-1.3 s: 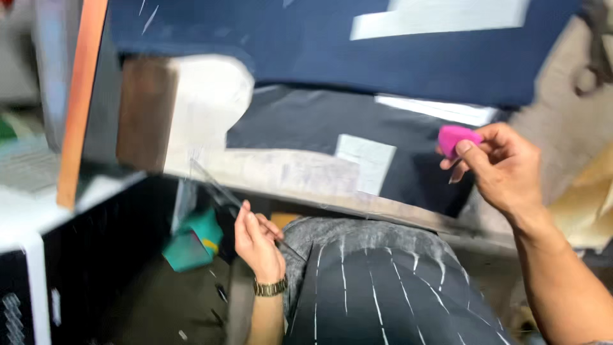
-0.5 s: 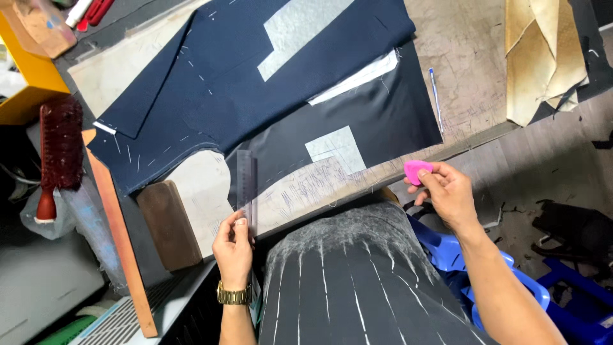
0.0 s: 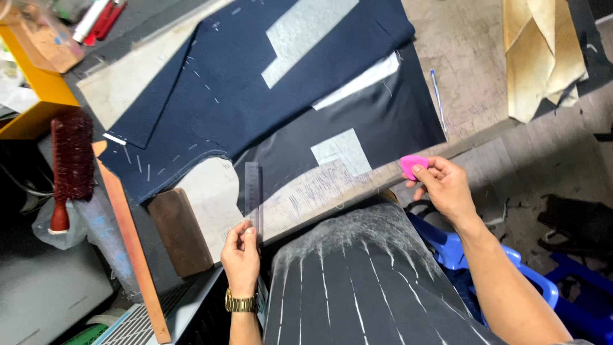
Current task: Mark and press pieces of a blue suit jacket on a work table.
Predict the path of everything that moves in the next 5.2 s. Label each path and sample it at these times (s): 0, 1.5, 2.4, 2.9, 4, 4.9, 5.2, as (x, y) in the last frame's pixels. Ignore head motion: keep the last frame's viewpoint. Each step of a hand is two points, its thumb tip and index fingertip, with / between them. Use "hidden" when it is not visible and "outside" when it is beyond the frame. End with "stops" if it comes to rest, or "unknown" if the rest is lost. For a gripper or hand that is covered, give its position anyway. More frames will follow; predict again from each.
pink triangular tailor's chalk: (413, 167) (466, 72) stops
blue ballpoint pen: (438, 101) (462, 96) stops
navy jacket front with dark lining: (273, 105) (273, 105) (273, 105) (277, 88) (232, 192) (244, 157) (242, 162)
long white notched interfacing piece: (305, 32) (305, 32) (326, 4) hidden hidden hidden hidden
left hand: (251, 231)/(250, 223) (334, 180)/(336, 172) (302, 53)/(291, 47) (373, 158)/(366, 142) unknown
right hand: (412, 168)/(409, 167) (448, 114)/(451, 111) outside outside (379, 43)/(375, 39) (401, 94)/(405, 86) (399, 98)/(398, 92)

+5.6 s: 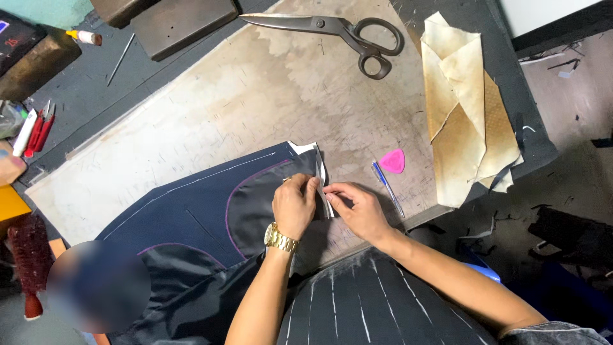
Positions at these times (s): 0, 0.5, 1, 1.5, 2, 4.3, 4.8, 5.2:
navy jacket front with dark lining: (201, 235) (194, 243) (189, 238) stops
rectangular dark metal weight: (186, 25) (186, 25) (201, 7) (233, 99) (277, 213) hidden (282, 218) (282, 218)
left hand: (315, 177)/(313, 182) (293, 185)/(292, 190) (206, 37)/(175, 2) (239, 138)/(216, 98) (271, 238)/(263, 212) unknown
right hand: (328, 194)/(327, 188) (322, 193)/(316, 189) (309, 202)/(298, 197) (298, 201)/(291, 194) (310, 188)/(291, 169) outside (137, 5)/(145, 5) (206, 11)/(198, 2)

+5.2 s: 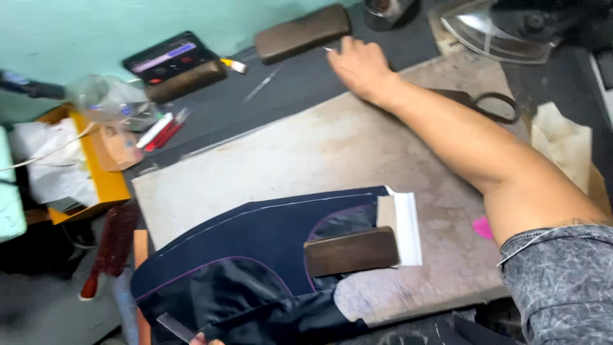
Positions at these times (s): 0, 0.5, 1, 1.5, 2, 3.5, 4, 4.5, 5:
short clear straight ruler: hidden (347, 210) (348, 199) (347, 199) (346, 197) stops
red and clear pen: (331, 51) (499, 219) (462, 237) (459, 234) (463, 216) (444, 213) stops
right hand: (340, 62)/(335, 53) (465, 211)/(460, 197) (435, 223)/(431, 221) (439, 228)/(437, 220) (449, 204)/(451, 198) (427, 207)/(425, 205) stops

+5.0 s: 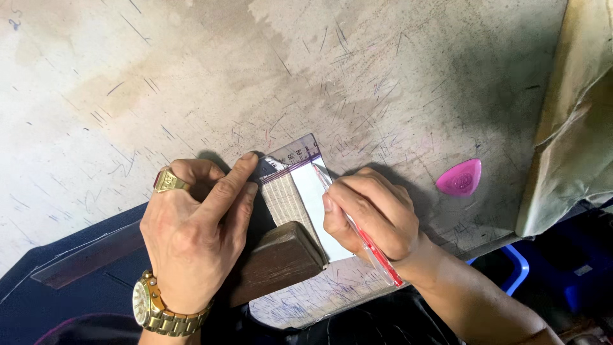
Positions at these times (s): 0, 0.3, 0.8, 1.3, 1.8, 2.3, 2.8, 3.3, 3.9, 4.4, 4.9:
short clear straight ruler: (177, 213) (178, 213) (178, 212) (175, 219) (256, 302) (243, 285) (230, 267) stops
rectangular dark metal weight: (268, 264) (268, 264) (268, 264) (268, 264) (246, 281) (227, 243) stops
red and clear pen: (357, 225) (358, 226) (356, 227) (377, 225) (331, 286) (426, 273) (428, 317) (423, 317) (389, 316) stops
left hand: (248, 181)/(250, 154) (249, 182)/(251, 155) (249, 182)/(251, 155) (231, 183)/(224, 166) (263, 322)/(253, 319) (255, 282)/(259, 282) (297, 261)/(309, 264) (297, 260)/(305, 256) stops
right hand: (332, 196)/(330, 191) (333, 196)/(331, 192) (331, 196)/(329, 191) (349, 206)/(347, 191) (300, 298)/(305, 282) (398, 258)/(395, 252) (407, 301)/(403, 283) (400, 298)/(397, 286) (374, 297)/(371, 289) stops

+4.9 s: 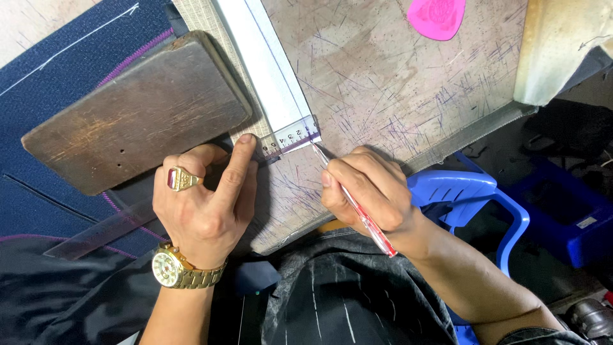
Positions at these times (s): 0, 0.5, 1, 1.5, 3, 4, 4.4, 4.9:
short clear straight ruler: (184, 194) (183, 193) (139, 309) (152, 334) (27, 259) stops
red and clear pen: (353, 199) (359, 200) (351, 174) (364, 177) (335, 159) (334, 178) (343, 202) (311, 156)
long translucent curved ruler: hidden hidden hidden hidden outside outside (121, 255) (263, 106)
left hand: (245, 155)/(249, 138) (243, 153)/(246, 139) (160, 269)/(131, 267) (142, 326)/(115, 329) outside outside (199, 335)/(198, 315) (297, 240)/(292, 239)
right hand: (331, 174)/(329, 169) (332, 172)/(330, 167) (342, 159)/(323, 158) (346, 159)/(340, 169) (315, 141)/(310, 127) (311, 166)/(307, 154) (312, 186)/(295, 179) (280, 153)/(284, 139)

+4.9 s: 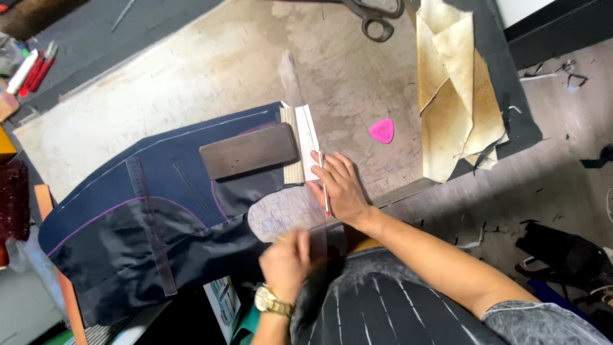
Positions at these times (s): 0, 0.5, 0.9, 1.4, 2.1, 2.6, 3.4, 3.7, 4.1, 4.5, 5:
rectangular dark metal weight: (249, 151) (223, 141) (214, 139) stops
red and clear pen: (324, 184) (322, 185) (320, 183) (322, 183) (317, 219) (322, 219) (321, 202) (321, 202) (321, 202) (322, 202) (327, 216)
long translucent curved ruler: (306, 158) (309, 146) stops
left hand: (306, 235)/(303, 237) (267, 148)/(262, 127) (310, 146)/(304, 126) (300, 149)/(298, 134) (296, 138)/(297, 132) (298, 142)/(305, 131) (304, 153)/(305, 130) (304, 152)/(306, 130) (304, 151)/(307, 127) (304, 151)/(306, 125) (310, 150)/(303, 124)
right hand: (309, 180)/(313, 172) (310, 179)/(309, 168) (311, 177)/(309, 170) (313, 177)/(309, 169) (296, 221)/(308, 205) (304, 218)/(309, 202) (304, 202)/(307, 188) (304, 203)/(306, 188) (304, 202)/(305, 187) (306, 202)/(306, 188) (306, 215)/(316, 203)

